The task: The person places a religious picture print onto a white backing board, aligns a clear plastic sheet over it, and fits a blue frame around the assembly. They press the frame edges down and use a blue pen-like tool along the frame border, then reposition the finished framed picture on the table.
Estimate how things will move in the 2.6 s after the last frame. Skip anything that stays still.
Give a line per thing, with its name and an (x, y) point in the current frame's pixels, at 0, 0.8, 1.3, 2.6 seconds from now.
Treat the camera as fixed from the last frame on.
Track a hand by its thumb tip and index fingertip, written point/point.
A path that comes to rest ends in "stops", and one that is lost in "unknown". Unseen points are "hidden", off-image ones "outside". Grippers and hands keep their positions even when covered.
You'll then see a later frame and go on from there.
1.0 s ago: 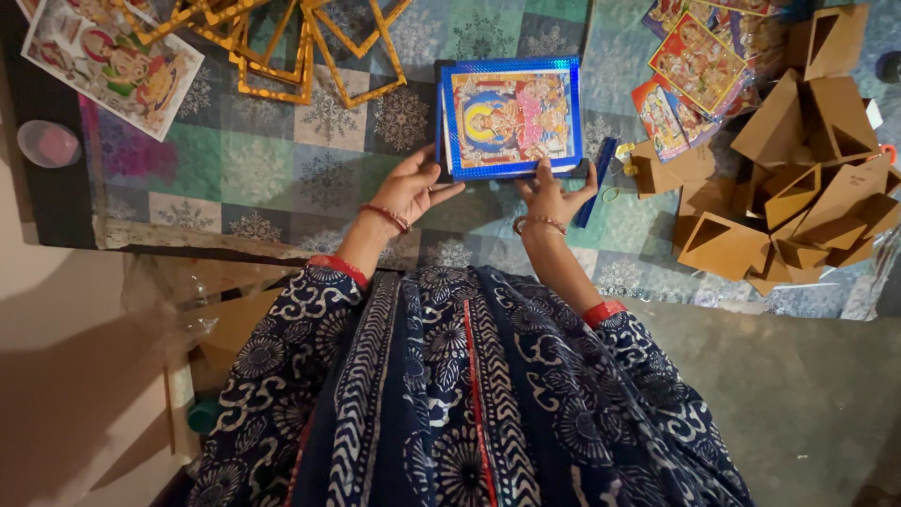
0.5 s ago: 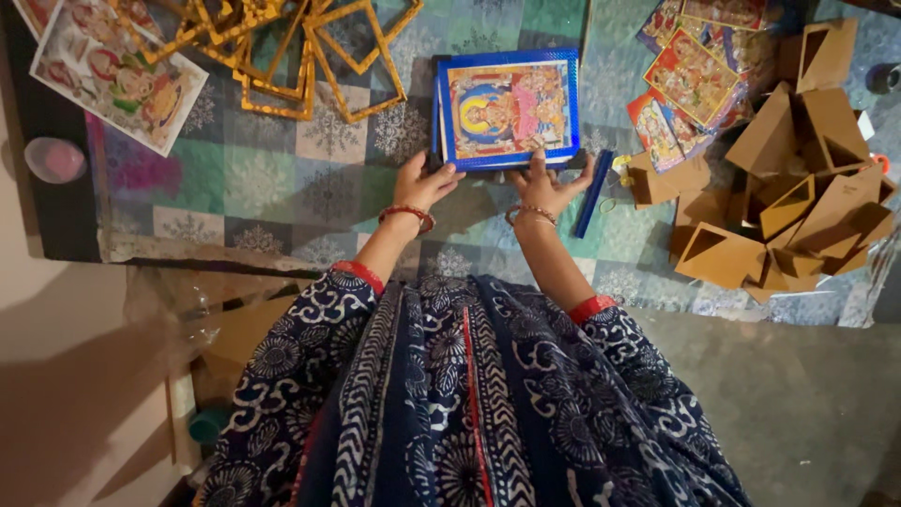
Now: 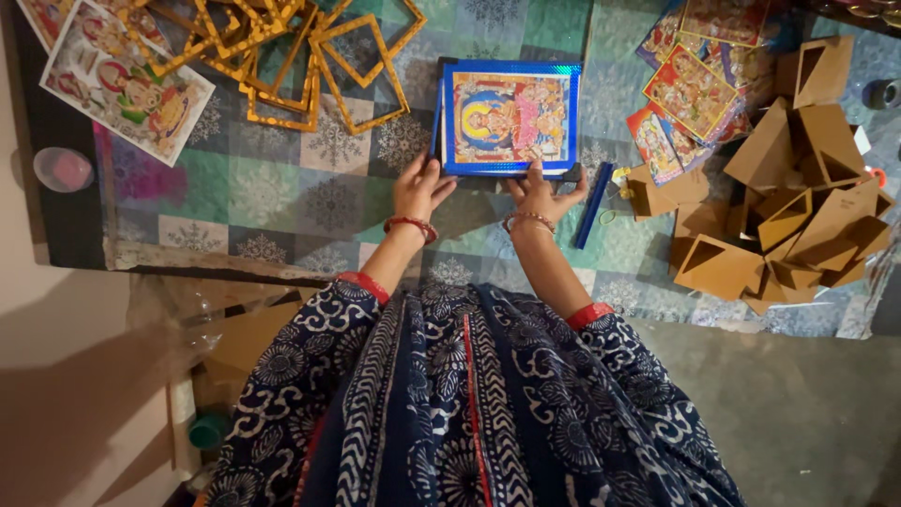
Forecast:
blue-framed religious picture: (510, 118) (512, 116) (508, 116) (493, 140)
left hand: (437, 151)/(433, 135) (437, 163)/(437, 159) (453, 159)/(453, 154) (474, 105)/(476, 73)
right hand: (536, 157)/(585, 162) (540, 153)/(586, 159) (536, 153)/(585, 161) (530, 167)/(573, 144)

